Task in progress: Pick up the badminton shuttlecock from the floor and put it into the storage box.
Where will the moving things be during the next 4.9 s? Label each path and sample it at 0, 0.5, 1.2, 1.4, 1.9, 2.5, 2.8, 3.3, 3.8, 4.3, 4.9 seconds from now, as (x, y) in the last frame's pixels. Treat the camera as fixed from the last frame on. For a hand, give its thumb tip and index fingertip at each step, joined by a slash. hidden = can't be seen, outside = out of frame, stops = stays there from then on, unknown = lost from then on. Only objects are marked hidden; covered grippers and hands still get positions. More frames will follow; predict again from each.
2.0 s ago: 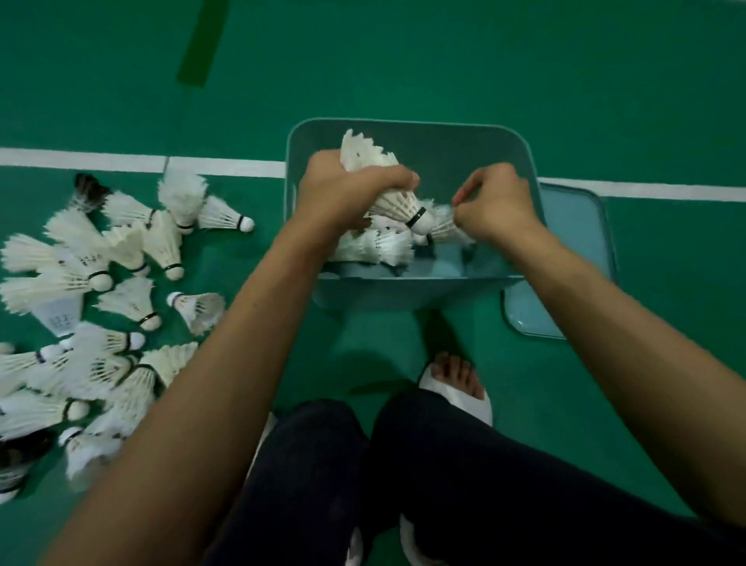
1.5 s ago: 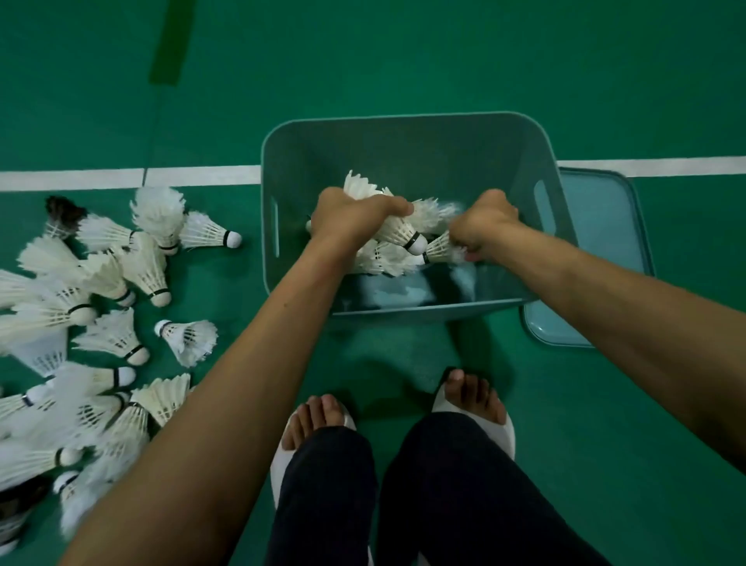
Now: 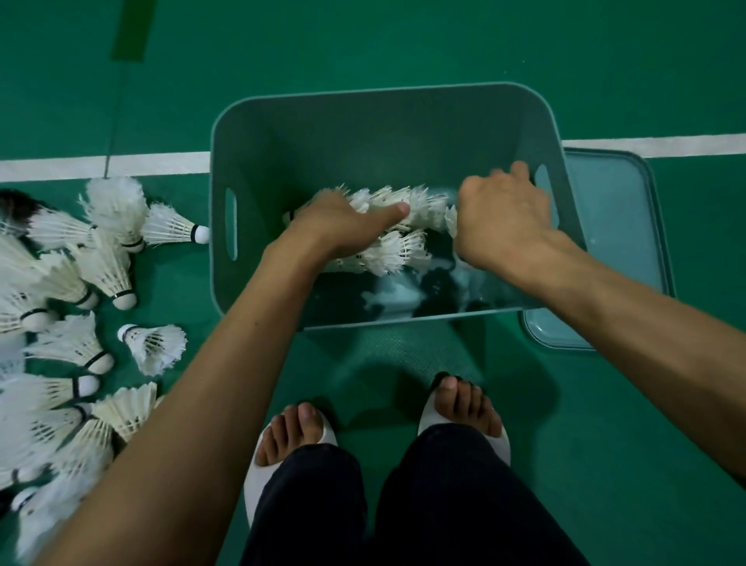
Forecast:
white feather shuttlecock: (364, 203) hidden hidden hidden (430, 191) (476, 220) (463, 227) (443, 237) (445, 234) (438, 245) (447, 243)
white feather shuttlecock: (452, 222) (452, 239) (425, 249) (435, 243) stops
left hand: (411, 198)/(344, 201) (389, 223)/(345, 231) (383, 256)/(357, 241) (390, 257)/(369, 243) (445, 235)/(417, 215) (406, 242)/(410, 225) (432, 248)/(407, 211) (431, 254)/(408, 222) (401, 234)/(405, 217) (413, 243)/(409, 225) (395, 213)/(396, 221)
right hand: (476, 228)/(475, 207) (477, 228)/(480, 222) (432, 242)/(437, 240) (431, 224)/(458, 222) (440, 213)/(449, 209) (490, 182)/(494, 151) (482, 209)/(473, 189) (459, 218)/(461, 223) (464, 222)/(452, 224) (460, 236)/(448, 242) (462, 163)/(464, 178)

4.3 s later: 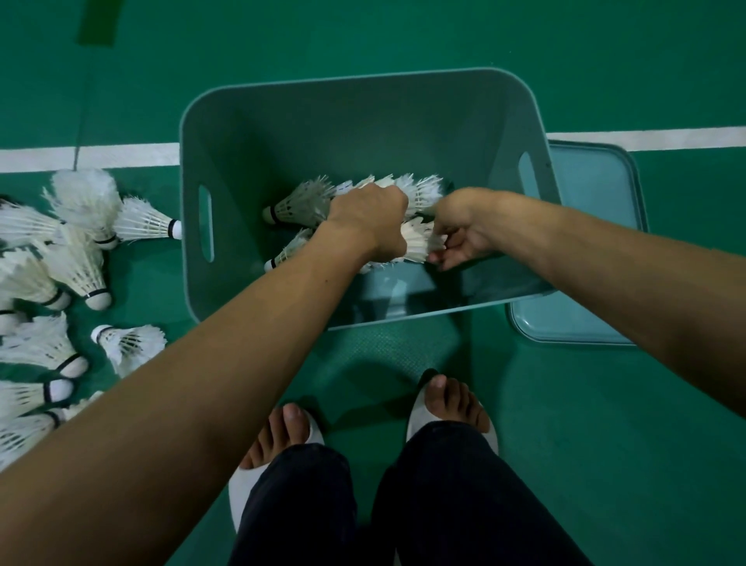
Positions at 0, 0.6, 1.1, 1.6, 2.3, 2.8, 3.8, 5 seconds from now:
frayed white shuttlecock: hidden hidden (96, 505) (112, 473) (133, 366) outside (360, 263) (319, 295)
white feather shuttlecock: (129, 347) (129, 347) (129, 347) (129, 347) (125, 346) outside (280, 184) (298, 177)
cream feather shuttlecock: (98, 415) (98, 415) (98, 415) hidden hidden hidden (294, 271) (293, 258)
left hand: (399, 238)/(395, 219) (380, 207)/(381, 215) (82, 245)/(62, 265) (90, 398)/(52, 395) (137, 387)/(113, 318) outside (286, 203)/(270, 177) (308, 195)/(289, 183)
right hand: (447, 231)/(434, 237) (447, 155)/(449, 171) (59, 252)/(87, 235) (131, 439)/(133, 439) (165, 370)/(148, 349) outside (378, 251)/(387, 241) (352, 284)/(335, 285)

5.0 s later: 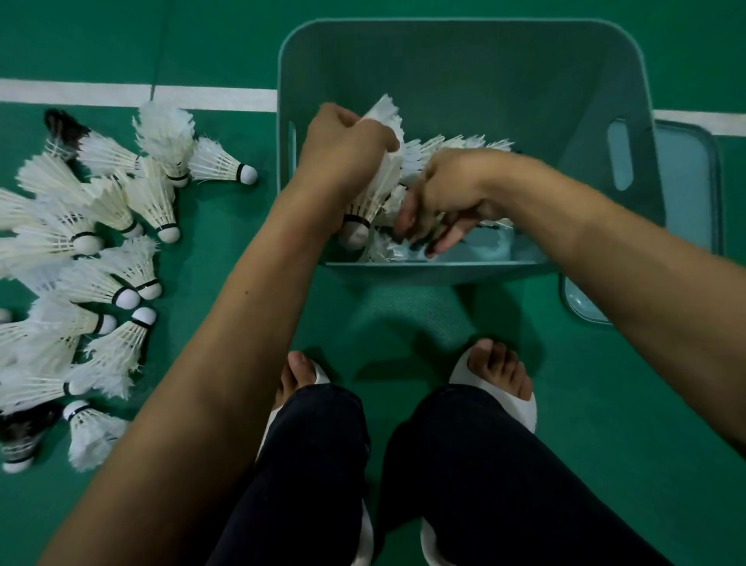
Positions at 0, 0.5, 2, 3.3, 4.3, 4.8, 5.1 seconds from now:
frayed white shuttlecock: (390, 243) (366, 249) stops
white feather shuttlecock: (382, 123) (409, 170) (405, 185) (404, 245) stops
cream feather shuttlecock: (368, 204) (378, 229) (378, 210) (372, 247) (382, 243) stops
white feather shuttlecock: (133, 267) (133, 267) (133, 267) (133, 267) (133, 267) (142, 269) (156, 208)
ragged white shuttlecock: (120, 347) (120, 347) (120, 347) (120, 347) (120, 347) (128, 339) (103, 288)
ragged white shuttlecock: (103, 377) (103, 377) (103, 377) (103, 377) hidden hidden (84, 340)
left hand: (394, 140)/(374, 128) (414, 191)/(416, 187) (407, 93)/(390, 146) (379, 229)/(383, 244) (42, 291)/(56, 274) (148, 360)/(115, 333) (116, 299)/(114, 282)
right hand: (418, 238)/(403, 237) (423, 186)/(438, 180) (404, 173)/(418, 165) (426, 243)/(427, 249) (153, 271)/(128, 285) (158, 295)/(148, 286) (148, 227)/(152, 222)

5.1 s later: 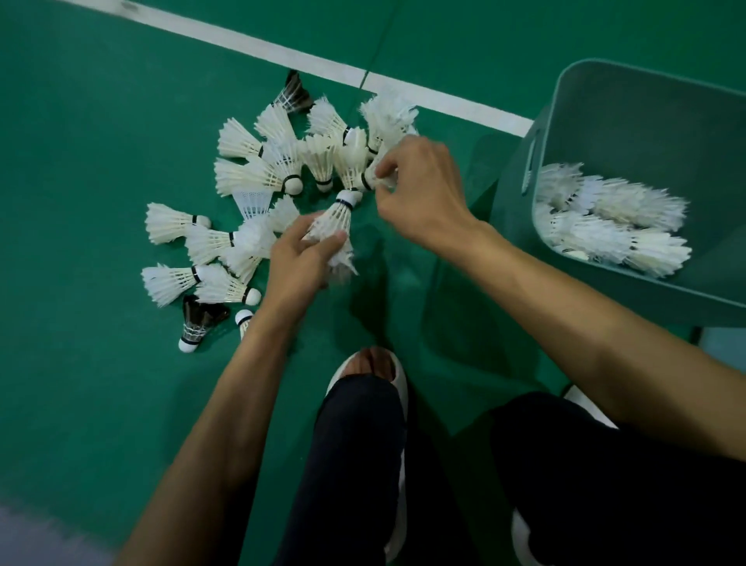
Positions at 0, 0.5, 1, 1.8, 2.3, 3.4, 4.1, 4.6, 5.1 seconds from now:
white feather shuttlecock: (379, 173) outside (698, 231) (589, 267) (579, 270) (622, 273) hidden hidden hidden
ragged white shuttlecock: (333, 224) (670, 65) (652, 161) (638, 187) (640, 191) (720, 272) (626, 280) (627, 277) (654, 276)
ragged white shuttlecock: (339, 259) (680, 139) (640, 186) (604, 229) (602, 232) (636, 237) (634, 222) (633, 212) (735, 206)
left hand: (342, 236)/(337, 222) (650, 92)/(648, 66) (635, 179)/(627, 161) (635, 198)/(601, 199) (634, 206)/(592, 210) (637, 239)/(625, 226) (589, 278)/(564, 259) (642, 217)/(614, 193) (697, 211)/(691, 188)
right hand: (390, 186)/(388, 184) outside (696, 247)/(718, 228) (610, 256)/(607, 255) (597, 278)/(587, 274) (690, 272)/(701, 257) (632, 278)/(629, 273) (628, 281)/(613, 267) outside

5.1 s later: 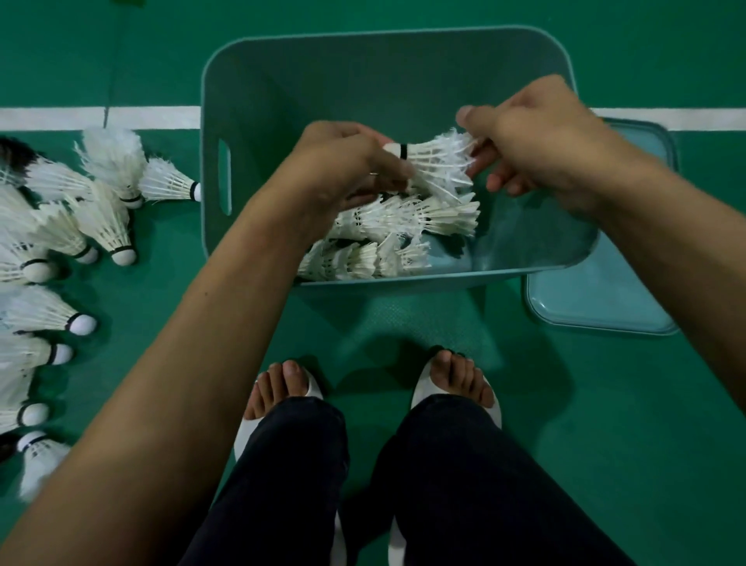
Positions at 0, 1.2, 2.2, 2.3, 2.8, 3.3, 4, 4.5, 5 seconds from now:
ragged white shuttlecock: (431, 161) (421, 258) (425, 251) stops
white feather shuttlecock: (51, 312) (51, 312) (51, 312) (51, 312) (51, 312) (51, 312) (82, 242) (346, 120) (465, 257)
white feather shuttlecock: (30, 351) (30, 351) (30, 351) (30, 351) hidden hidden (40, 301) (236, 181) (314, 215)
white feather shuttlecock: outside outside outside outside hidden hidden (33, 344) (200, 241) (351, 265)
left hand: (410, 175)/(395, 152) (356, 243)/(370, 255) (152, 162)/(181, 163) (98, 205)/(125, 199) (67, 329)/outside (72, 295)/(37, 309) outside/(4, 285) (209, 125)/(226, 119) (404, 217)/(406, 215)
right hand: (459, 116)/(469, 153) (441, 253)/(446, 258) (190, 148)/(241, 187) (133, 199)/(183, 212) (145, 339)/(146, 315) (133, 330)/(126, 282) (59, 260)/(66, 251) (394, 100)/(387, 120) (482, 213)/(478, 188)

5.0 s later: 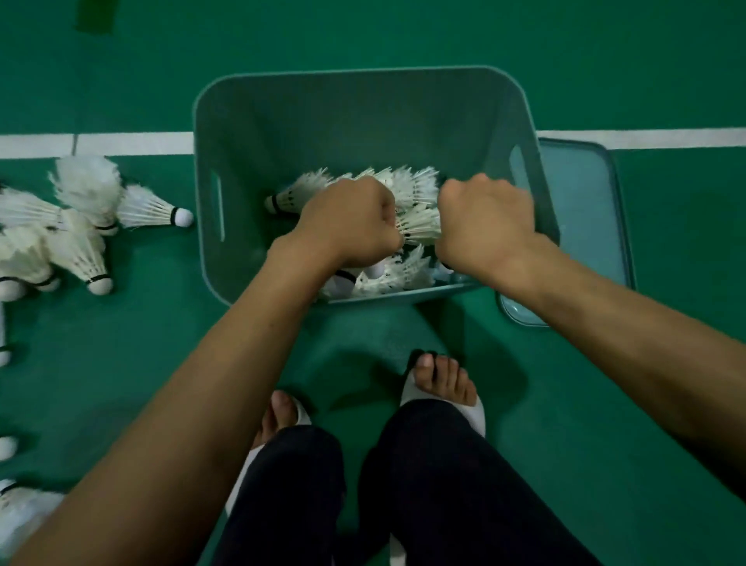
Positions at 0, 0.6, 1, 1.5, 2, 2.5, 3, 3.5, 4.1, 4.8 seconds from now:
white feather shuttlecock: (446, 268) (425, 269) stops
white feather shuttlecock: (308, 237) (357, 256) (395, 202) (373, 203) (274, 175) (277, 178) (279, 180) hidden hidden hidden
white feather shuttlecock: (340, 281) (321, 277) (335, 239) (286, 233) (283, 280) (284, 291) (306, 280) (308, 202) (292, 175) (308, 176)
left hand: (388, 235)/(389, 233) (362, 225)/(366, 224) (375, 191)/(386, 172) (303, 157)/(315, 158) (321, 238)/(329, 240) (323, 244)/(326, 240) (333, 229)/(326, 225) (335, 161)/(330, 172) (283, 209)/(273, 200) (293, 188)/(285, 156)
right hand: (458, 228)/(453, 206) (445, 255)/(448, 261) (397, 193)/(382, 175) (389, 188)/(390, 187) (300, 181)/(305, 176) (300, 175)/(308, 176) (289, 144)/(324, 161) (331, 200)/(323, 191) (300, 189)/(305, 186) (324, 179)/(331, 181)

